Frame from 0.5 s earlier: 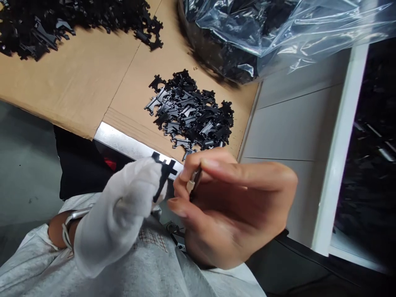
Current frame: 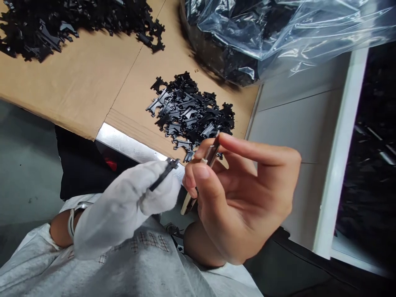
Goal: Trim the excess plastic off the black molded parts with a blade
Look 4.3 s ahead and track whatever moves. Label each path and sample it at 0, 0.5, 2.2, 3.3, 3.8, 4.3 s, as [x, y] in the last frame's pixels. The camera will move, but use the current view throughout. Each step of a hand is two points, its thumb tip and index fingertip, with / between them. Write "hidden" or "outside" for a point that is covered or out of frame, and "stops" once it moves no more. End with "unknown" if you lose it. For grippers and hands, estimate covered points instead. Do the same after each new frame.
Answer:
black molded plastic part: [164, 175] [167, 174] [171, 178] hidden [175, 107] hidden
slim trimming knife: [202, 165] [193, 160] [199, 196] hidden [324, 196] [251, 209]
left hand: [168, 158]/[138, 196] [174, 158]/[157, 195] [168, 166]/[164, 198] unknown
right hand: [186, 161]/[216, 139] [178, 160]/[196, 147] [167, 201]/[199, 160] unknown

